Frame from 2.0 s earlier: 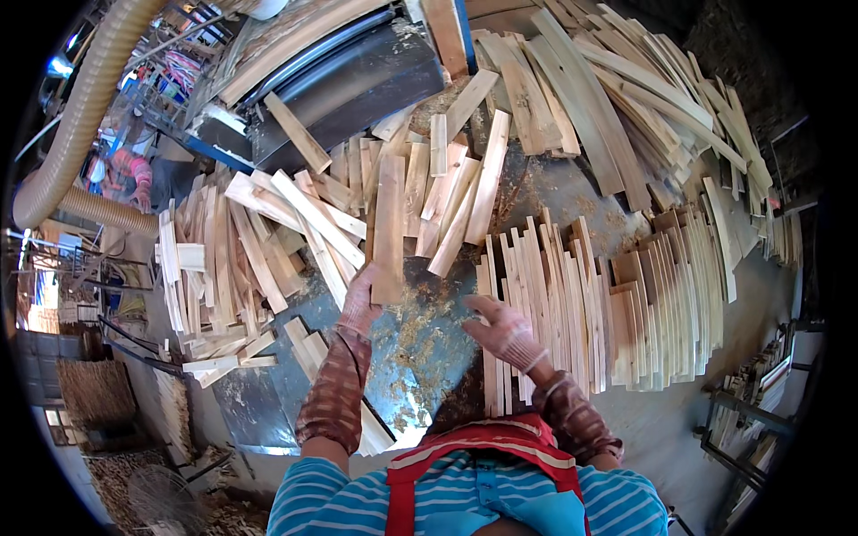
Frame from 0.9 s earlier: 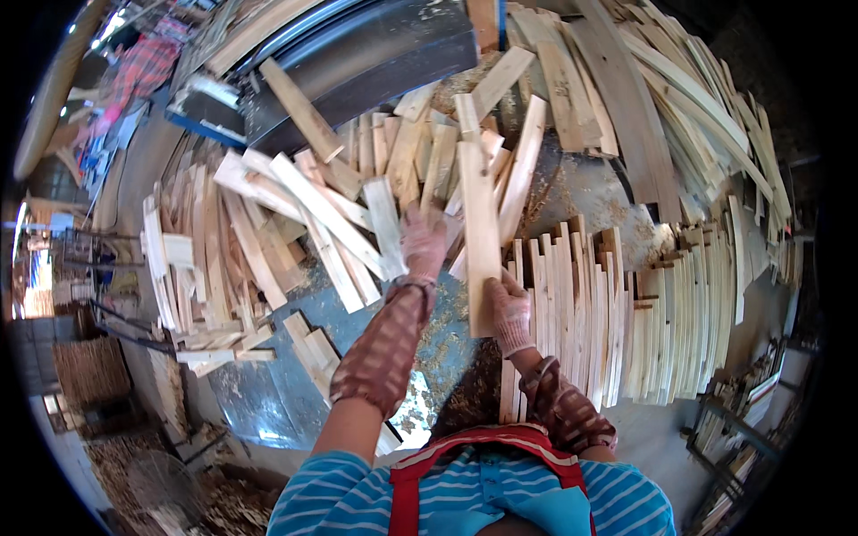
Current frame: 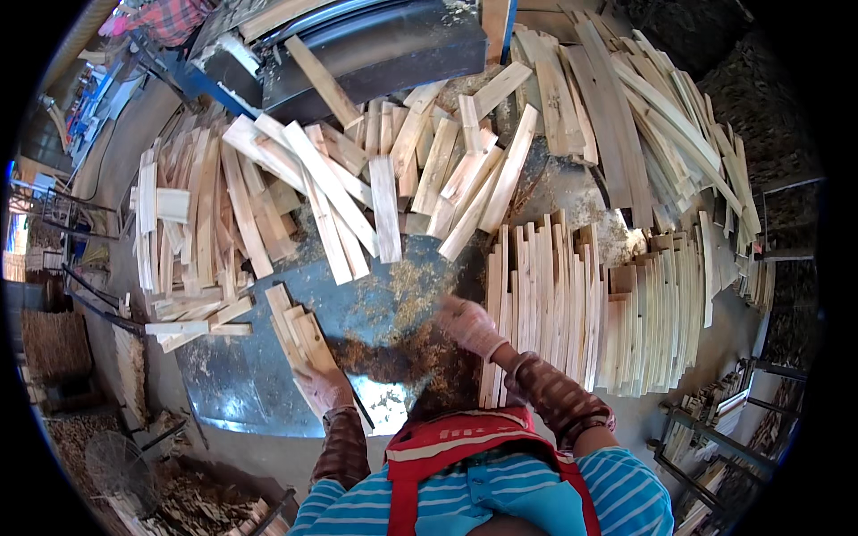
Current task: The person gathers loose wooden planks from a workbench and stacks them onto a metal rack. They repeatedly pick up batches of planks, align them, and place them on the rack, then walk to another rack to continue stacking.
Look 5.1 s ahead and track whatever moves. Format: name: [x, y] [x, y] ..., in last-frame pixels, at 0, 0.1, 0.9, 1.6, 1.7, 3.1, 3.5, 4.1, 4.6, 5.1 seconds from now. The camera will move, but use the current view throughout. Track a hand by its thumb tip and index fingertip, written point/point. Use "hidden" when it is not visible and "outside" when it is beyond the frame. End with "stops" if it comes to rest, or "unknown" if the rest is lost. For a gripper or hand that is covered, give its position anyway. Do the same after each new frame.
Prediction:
short pale plank: [385, 208] [385, 208] [367, 268] [258, 247] stops
wide tan plank: [318, 354] [325, 370] stops
small bunch of narrow planks: [335, 228] [335, 228] [335, 228] [335, 228] [337, 223] [349, 345] [346, 350] [264, 390] [255, 383] [269, 406]
narrow white plank: [332, 186] [332, 186] [332, 186] [332, 186] [332, 186] [392, 267] [349, 324] [254, 386] [249, 383] [253, 415]
few wide pale planks: hidden hidden hidden hidden hidden [330, 265] [330, 265] [340, 245] [319, 230] [361, 301]
left hand: [334, 366]/[309, 356] [360, 302]/[333, 286] [374, 279]/[365, 263] [314, 205]/[286, 196] [343, 209]/[329, 207] [358, 349]/[367, 346] [364, 360]/[365, 354] [295, 425]/[270, 421] [289, 415]/[256, 412] [369, 342]/[355, 313]
right hand: [440, 318]/[440, 303] [454, 253]/[462, 235] [382, 325]/[376, 291] [400, 290]/[402, 267] [378, 229]/[392, 196] [420, 313]/[437, 277] [384, 358]/[398, 324] [386, 298]/[395, 260] [355, 286]/[361, 241] [425, 343]/[389, 331]

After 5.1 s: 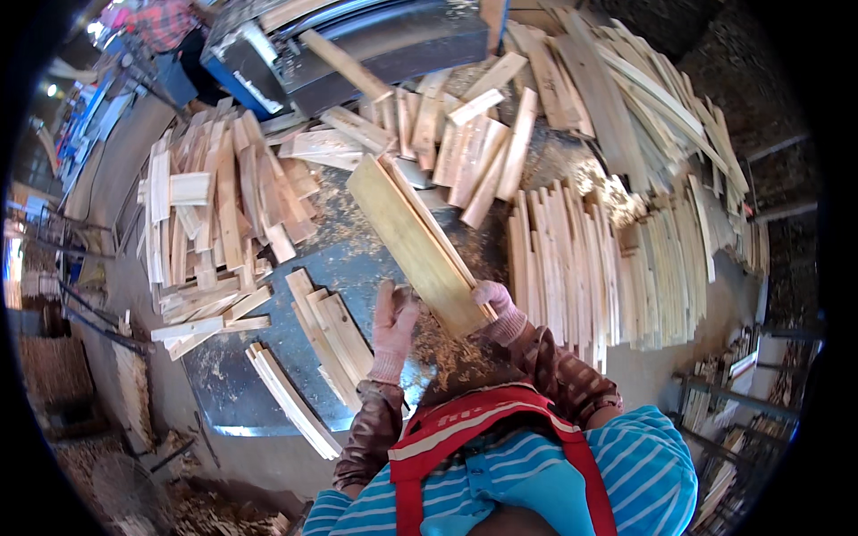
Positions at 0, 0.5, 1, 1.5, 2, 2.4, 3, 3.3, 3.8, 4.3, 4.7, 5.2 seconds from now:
few wide pale planks: [418, 245] [603, 299] [673, 287] [678, 270] [651, 266] [630, 279] [611, 275] [634, 277] [621, 275] hidden hidden hidden
large bundle of planks: [661, 272] [661, 272] [661, 272] [661, 272] [661, 272] [656, 274] [637, 267] [639, 271] [637, 270] [647, 264] [649, 272] [667, 313]
left hand: [411, 309]/[391, 285] [584, 328]/[560, 273] [636, 297]/[633, 295] [652, 286]/[646, 271] [634, 298]/[607, 271] [625, 304]/[590, 282] [607, 295]/[573, 280] [629, 297]/[600, 284] [610, 280]/[596, 287] [669, 253]/[655, 245] [693, 256]/[681, 246] [716, 298]/[708, 286]
right hand: [474, 293]/[433, 291] [572, 383]/[587, 324] [665, 342]/[657, 324] [676, 321]/[672, 303] [637, 319]/[630, 310] [694, 286]/[693, 281] [688, 288]/[680, 291] [687, 284]/[678, 286] [686, 294]/[680, 295] [674, 278]/[680, 260] [664, 287]/[658, 279] [682, 347]/[676, 341]

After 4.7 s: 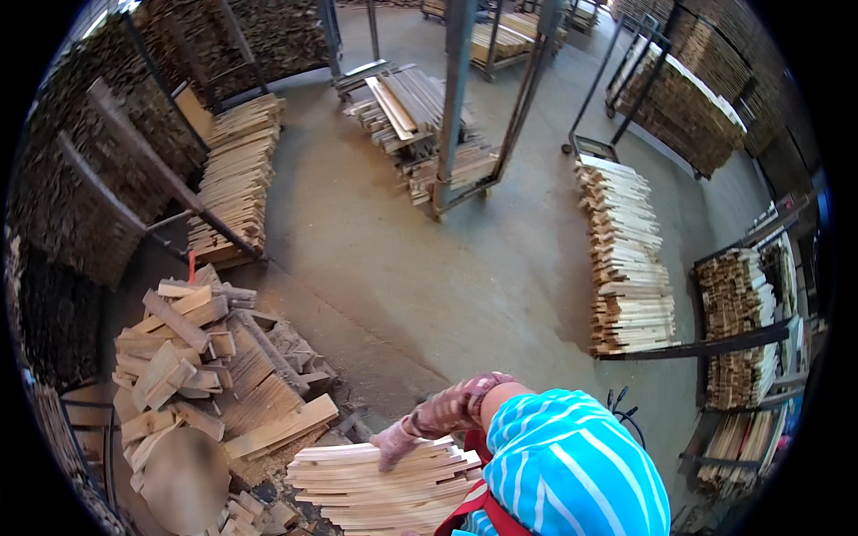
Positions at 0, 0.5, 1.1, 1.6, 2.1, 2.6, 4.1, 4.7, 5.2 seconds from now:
large bundle of planks: [382, 488] [448, 461] [531, 242] [615, 162] [627, 149] [637, 137] [653, 187] [676, 291] [662, 305]
left hand: [327, 463]/[324, 460] [352, 412]/[341, 405] [447, 288]/[421, 277] [541, 144]/[534, 152] [573, 125]/[567, 132] [593, 126]/[586, 131] [612, 158]/[606, 162] [641, 259]/[634, 252] [631, 268]/[627, 266]
right hand: [386, 470]/[376, 452] [454, 451]/[444, 425] [570, 256]/[565, 238] [626, 184]/[629, 197] [623, 168]/[629, 183] [626, 176]/[636, 188] [639, 203]/[641, 229] [656, 318]/[650, 334] [641, 336]/[637, 346]

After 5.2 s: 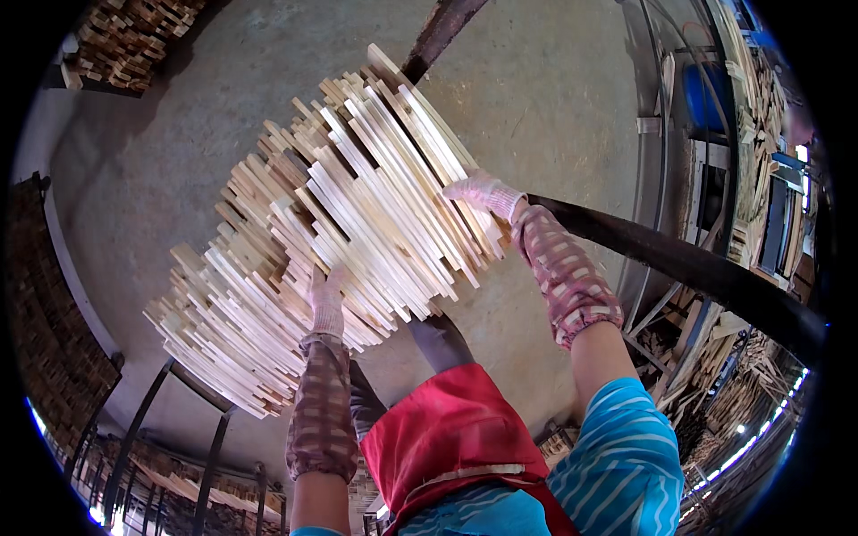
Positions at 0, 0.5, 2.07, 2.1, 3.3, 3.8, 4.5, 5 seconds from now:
large bundle of planks: [389, 208] [386, 213] [397, 201] [393, 202] [406, 201] [412, 204] [397, 216] [389, 215]
left hand: [338, 263]/[327, 255] [326, 268]/[299, 263] [326, 251]/[315, 257] [328, 250]/[319, 256] [389, 256]/[358, 247] [391, 253]/[361, 248] [340, 259]/[327, 256] [345, 268]/[315, 255]
right hand: [443, 193]/[447, 175] [468, 208]/[468, 185] [519, 250]/[527, 247] [517, 243]/[526, 240] [479, 170]/[483, 170] [471, 167]/[470, 165] [450, 198]/[458, 176] [438, 199]/[450, 172]

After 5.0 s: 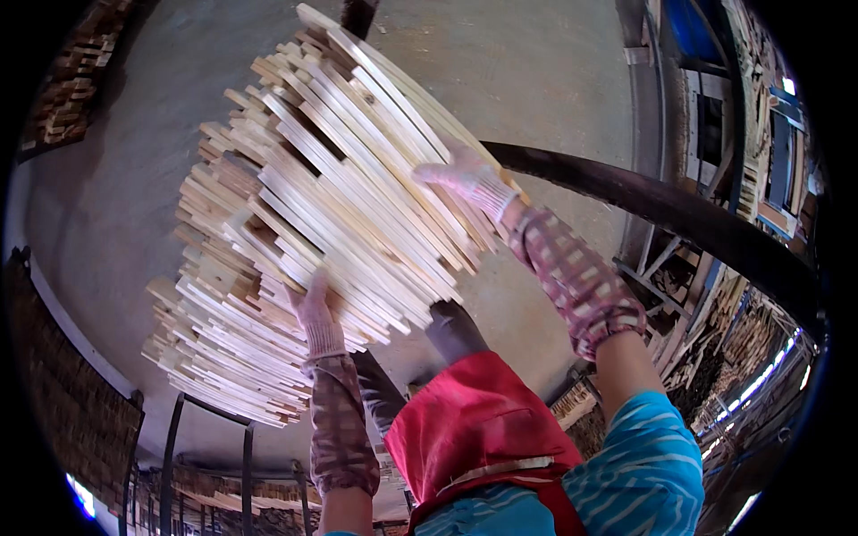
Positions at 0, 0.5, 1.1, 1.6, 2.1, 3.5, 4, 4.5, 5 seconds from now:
large bundle of planks: [362, 201] [316, 332] [296, 330] [295, 308] [312, 306] [295, 312] [299, 319] stops
left hand: [324, 272]/[290, 260] [301, 413]/[293, 405] [273, 409]/[270, 399] [268, 371]/[264, 375] [275, 366]/[266, 378] [264, 354]/[230, 371] [337, 252]/[291, 235] [262, 155]/[228, 147] [254, 183]/[211, 168]
right hand: [416, 175]/[426, 135] [353, 335]/[354, 281] [315, 355]/[315, 300] [297, 318]/[316, 287] [309, 305]/[329, 272] [416, 303]/[432, 285] [428, 297]/[432, 272] [428, 298]/[426, 273] [431, 306]/[437, 274]

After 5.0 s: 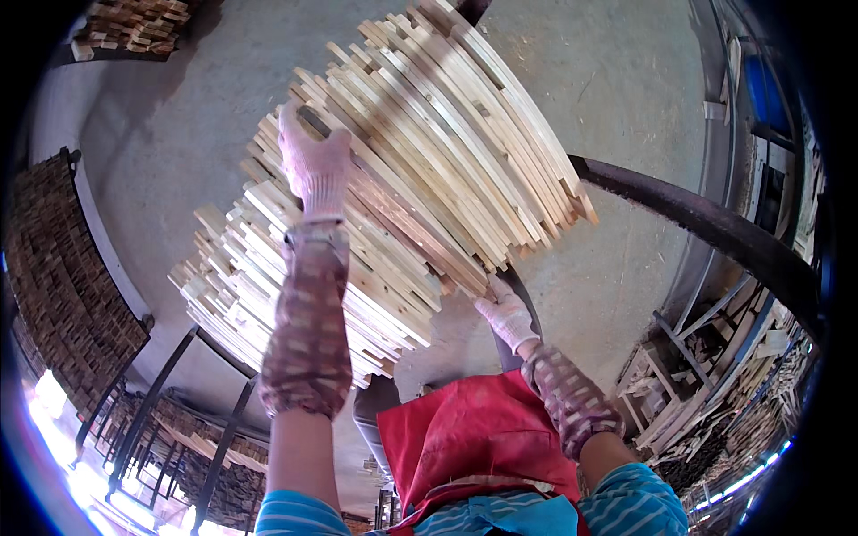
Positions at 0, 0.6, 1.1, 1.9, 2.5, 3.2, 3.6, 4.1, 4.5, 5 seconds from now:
few brown planks: [395, 208] [463, 182] [199, 363] [241, 332] [235, 337] [242, 331] [236, 345] [239, 348] [238, 341] [242, 336]
left hand: [337, 129]/[296, 106] [455, 312]/[401, 268] [290, 404]/[255, 382] [251, 344]/[251, 332] [260, 347]/[246, 345] [242, 334]/[245, 330] [230, 354]/[238, 346] [230, 348]/[236, 345] [240, 349]/[240, 342] [235, 339]/[243, 334]
right hand: [476, 303]/[488, 273] [473, 273]/[493, 227] [237, 409]/[241, 372] [492, 353]/[520, 336] [494, 374]/[524, 347] [493, 361]/[519, 338] [475, 363]/[500, 344] [500, 358]/[529, 334] [469, 362]/[489, 348] [477, 364]/[505, 355]

